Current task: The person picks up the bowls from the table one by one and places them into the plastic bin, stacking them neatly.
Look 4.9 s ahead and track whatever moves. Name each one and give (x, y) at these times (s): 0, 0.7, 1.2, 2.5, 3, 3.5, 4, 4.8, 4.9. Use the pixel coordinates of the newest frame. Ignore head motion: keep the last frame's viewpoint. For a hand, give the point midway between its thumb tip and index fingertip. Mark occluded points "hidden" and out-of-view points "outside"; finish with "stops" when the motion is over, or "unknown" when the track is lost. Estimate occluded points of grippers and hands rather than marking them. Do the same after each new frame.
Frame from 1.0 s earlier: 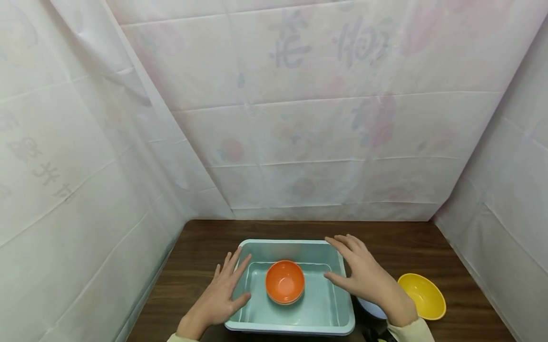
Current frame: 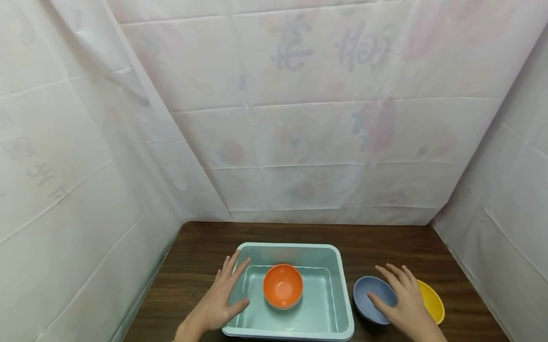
yellow bowl: (420, 301) (420, 301) (420, 301) (420, 301) (417, 298) (416, 298) (420, 299) (422, 291) (421, 289)
right hand: (365, 284) (381, 292) (390, 298) (397, 296) (395, 300) (396, 300) (399, 298) (399, 290) (399, 288)

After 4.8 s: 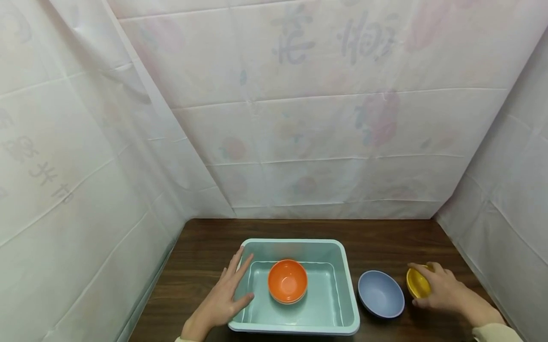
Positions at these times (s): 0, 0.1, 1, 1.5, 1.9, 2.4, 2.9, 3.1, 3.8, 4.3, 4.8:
yellow bowl: (428, 284) (428, 283) (419, 271) (408, 264) (397, 255) (380, 243) (367, 238) (361, 238) (340, 238) (324, 245) (312, 249)
right hand: (405, 284) (404, 282) (397, 272) (385, 266) (373, 257) (357, 245) (344, 240) (337, 240) (318, 242) (302, 250) (290, 256)

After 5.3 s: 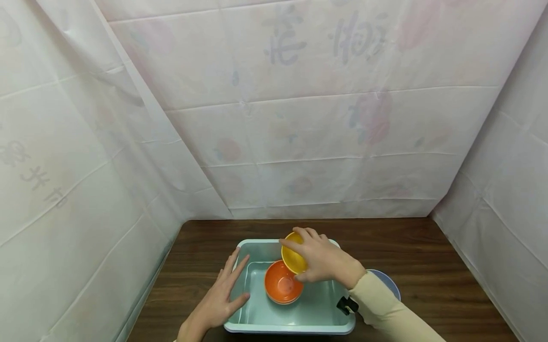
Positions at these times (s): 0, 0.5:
yellow bowl: (301, 253) (294, 262)
right hand: (279, 261) (271, 270)

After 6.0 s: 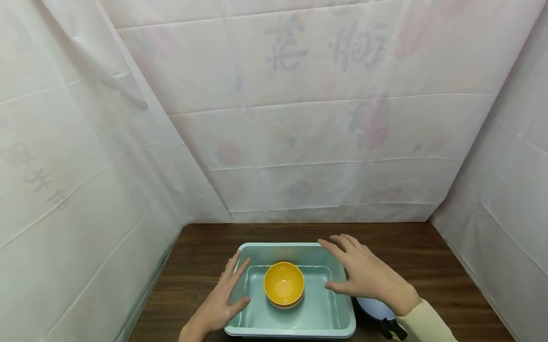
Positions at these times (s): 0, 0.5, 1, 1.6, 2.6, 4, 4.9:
blue bowl: (377, 298) (377, 298) (377, 298) (377, 298) (377, 298) (377, 292) (377, 277)
right hand: (314, 265) (348, 264) (362, 274) (366, 280) (351, 293) (354, 295) (355, 279)

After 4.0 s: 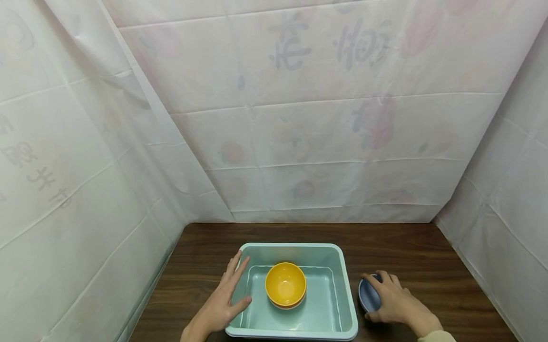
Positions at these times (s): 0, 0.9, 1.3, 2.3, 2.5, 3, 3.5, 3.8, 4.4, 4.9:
blue bowl: (379, 294) (380, 280) (380, 271) (367, 250) (358, 248) (340, 246) (331, 248) (326, 247) (320, 248) (317, 249)
right hand: (356, 297) (358, 280) (357, 273) (346, 251) (337, 249) (317, 248) (308, 251) (304, 251) (297, 251) (295, 254)

